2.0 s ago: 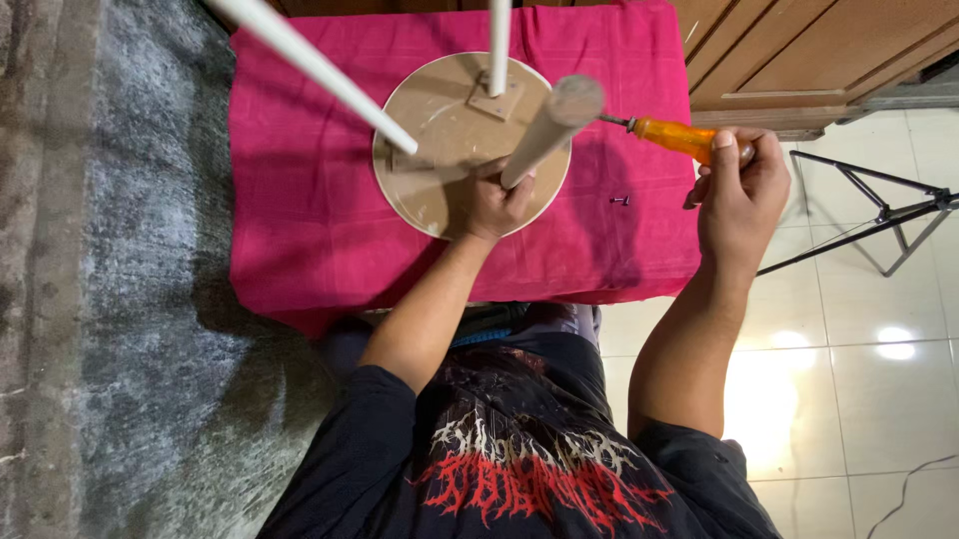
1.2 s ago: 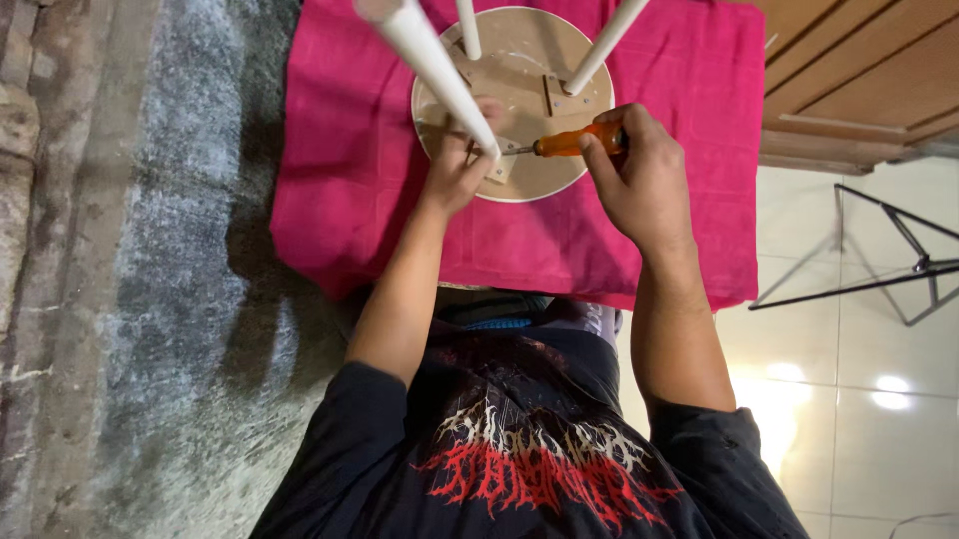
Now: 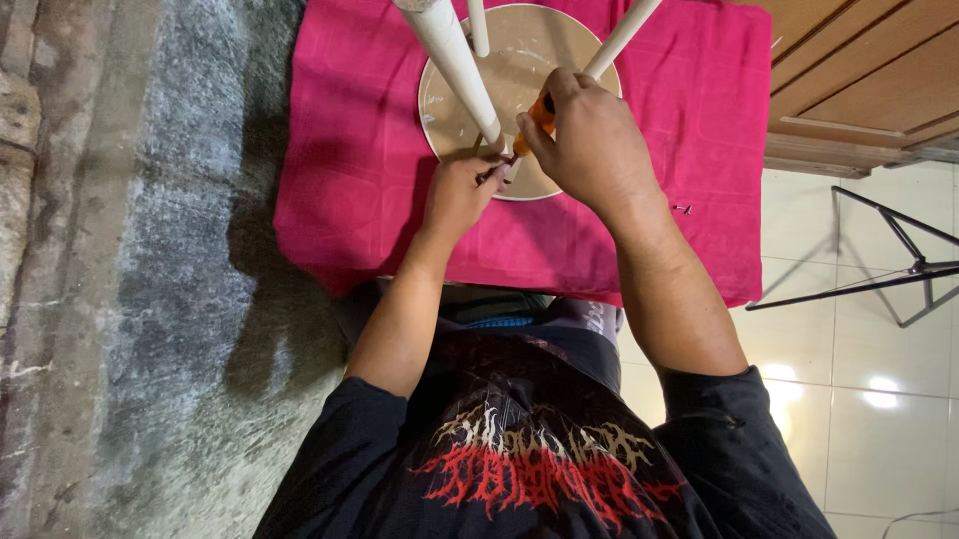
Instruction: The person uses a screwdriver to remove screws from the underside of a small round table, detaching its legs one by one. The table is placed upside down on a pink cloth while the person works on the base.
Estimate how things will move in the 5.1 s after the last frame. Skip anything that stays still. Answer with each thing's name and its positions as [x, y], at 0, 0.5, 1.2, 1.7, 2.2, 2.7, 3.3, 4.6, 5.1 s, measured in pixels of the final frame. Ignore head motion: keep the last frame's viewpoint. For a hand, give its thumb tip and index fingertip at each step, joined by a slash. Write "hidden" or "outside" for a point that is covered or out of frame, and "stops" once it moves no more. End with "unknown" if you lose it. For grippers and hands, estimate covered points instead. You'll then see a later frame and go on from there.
orange-handled screwdriver: [533, 129] [515, 120] [519, 112] [542, 116] [540, 128] [541, 131] [533, 120] [541, 112] [540, 111]
small round table: [520, 102] [520, 102] [527, 95] [557, 96] stops
white table leg with mounting plate: [462, 72] [462, 72] [464, 66] [505, 54] stops
left hand: [506, 168]/[508, 157] [514, 158]/[508, 167] [505, 152]/[502, 139] [521, 148]/[527, 132] [538, 152]/[536, 140] [535, 155]/[529, 150] [534, 155]/[533, 147] [532, 151]/[528, 153] [532, 152]/[524, 148]
right hand: [523, 116]/[554, 104] [507, 125]/[537, 96] [512, 123]/[540, 87] [526, 118]/[566, 100] [548, 120]/[561, 97] [542, 117]/[563, 89] [543, 126]/[553, 90] [540, 119]/[548, 82] [532, 102]/[556, 84]

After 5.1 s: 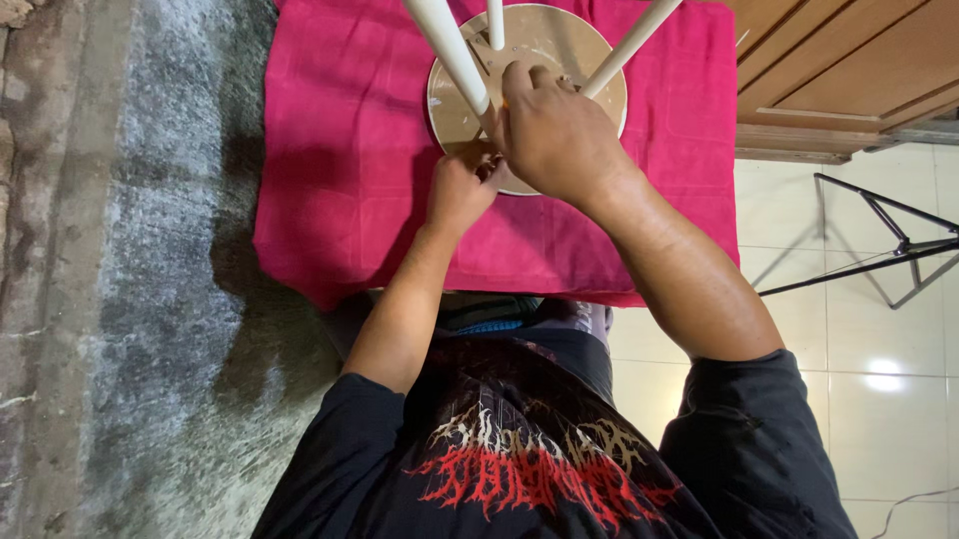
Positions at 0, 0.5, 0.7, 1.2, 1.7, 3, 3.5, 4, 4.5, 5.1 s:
right hand: [495, 110]/[518, 91] [492, 112]/[520, 83] [484, 109]/[516, 72] [486, 111]/[512, 74] [493, 119]/[511, 85] [498, 117]/[529, 86] [495, 127]/[531, 104] [489, 139]/[527, 104] stops

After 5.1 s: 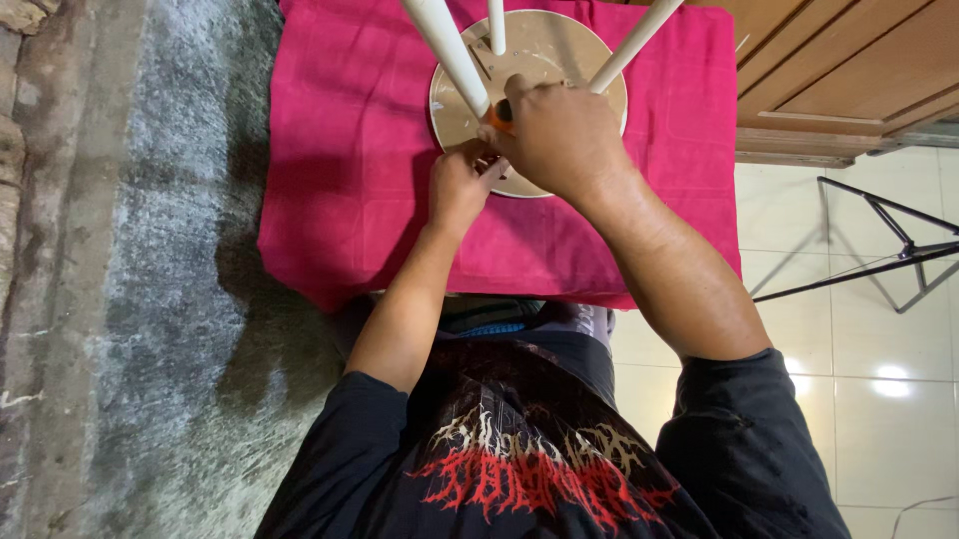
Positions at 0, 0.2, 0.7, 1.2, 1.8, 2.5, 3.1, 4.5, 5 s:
orange-handled screwdriver: [499, 120] [502, 122] [510, 121] [505, 126] [564, 95] [648, 88] [617, 104] [526, 112] [515, 107]
left hand: [504, 161]/[497, 154] [506, 165]/[502, 155] [495, 163]/[492, 156] [511, 160]/[503, 163] [507, 167]/[497, 163] [657, 203]/[654, 198] [518, 182]/[485, 163] [495, 142]/[504, 123] [493, 142]/[500, 135]
right hand: [493, 135]/[528, 108] [497, 121]/[512, 96] [509, 124]/[518, 85] [506, 122]/[501, 96] [578, 103]/[572, 67] [679, 98]/[704, 64] [640, 99]/[661, 77] [529, 110]/[536, 82] [515, 106]/[524, 80]

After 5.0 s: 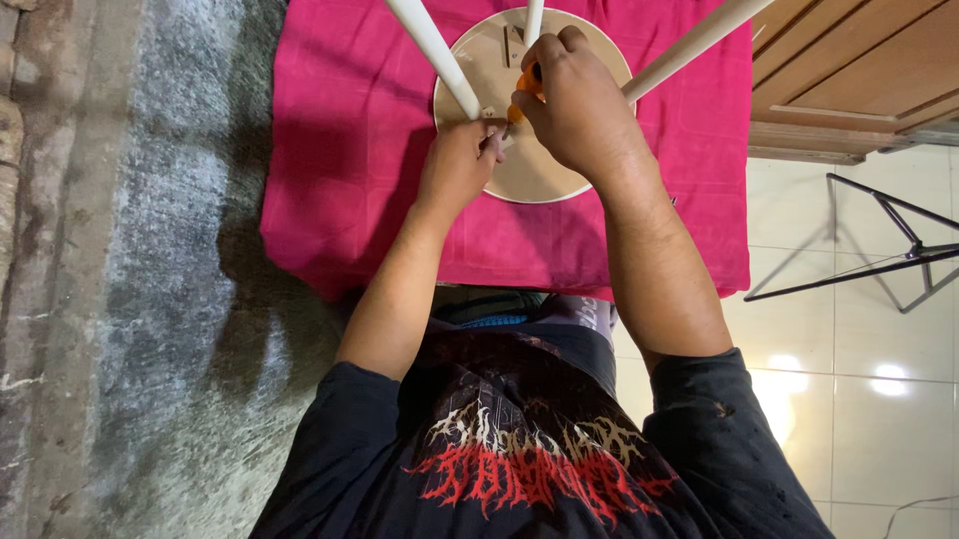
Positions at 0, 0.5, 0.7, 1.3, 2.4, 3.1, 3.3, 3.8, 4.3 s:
orange-handled screwdriver: [523, 97] hidden hidden hidden hidden hidden hidden [499, 111] hidden
left hand: [499, 133]/[506, 126] [501, 134]/[494, 131] [498, 137]/[494, 128] [503, 129]/[498, 133] [504, 131]/[502, 135] [501, 128]/[500, 135] [503, 129]/[501, 130] [504, 125]/[497, 134] [502, 127]/[499, 147]
right hand: [523, 96]/[533, 69] [471, 83]/[508, 63] [469, 74]/[502, 67] [483, 64]/[522, 45] [494, 98]/[506, 47] [487, 78]/[514, 39] [495, 58]/[517, 49] [492, 64]/[515, 58] [478, 75]/[513, 45]

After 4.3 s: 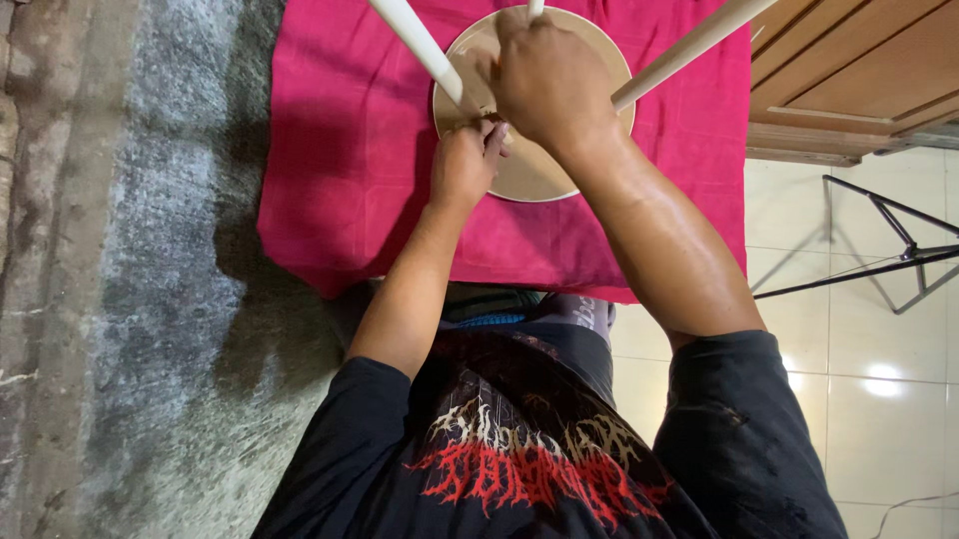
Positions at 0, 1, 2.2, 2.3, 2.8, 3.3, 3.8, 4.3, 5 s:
left hand: [506, 127]/[503, 146] [504, 135]/[500, 139] [507, 136]/[499, 130] [505, 136]/[500, 140] [512, 139]/[499, 102] [504, 131]/[506, 101] [503, 127]/[504, 128] [508, 127]/[508, 124] [503, 124]/[500, 120]
right hand: [483, 74]/[518, 44] [483, 80]/[513, 38] [503, 85]/[509, 41] [492, 83]/[511, 24] [493, 92]/[497, 46] [497, 93]/[506, 33] [498, 82]/[507, 28] [500, 75]/[516, 30] [498, 101]/[508, 38]

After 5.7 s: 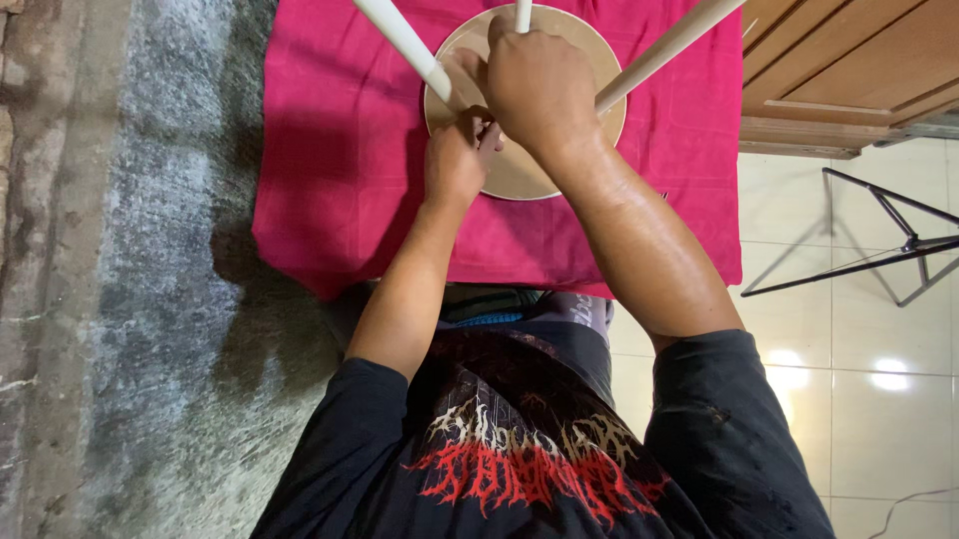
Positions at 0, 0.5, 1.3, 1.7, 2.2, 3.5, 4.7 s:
white table leg with mounting plate: [408, 43] [408, 43] [408, 43] [408, 43] [399, 42] [400, 40] [295, 69]
left hand: [497, 126]/[493, 126] [496, 126]/[496, 128] [495, 133]/[489, 139] [498, 135]/[493, 145] [499, 138]/[487, 100] [501, 117]/[497, 95] [495, 123]/[483, 123]
right hand: [471, 65]/[510, 39] [482, 71]/[510, 42] [481, 102]/[492, 20] [481, 80]/[507, 32] [474, 74]/[506, 40] [487, 71]/[495, 13] [538, 157]/[548, 133]

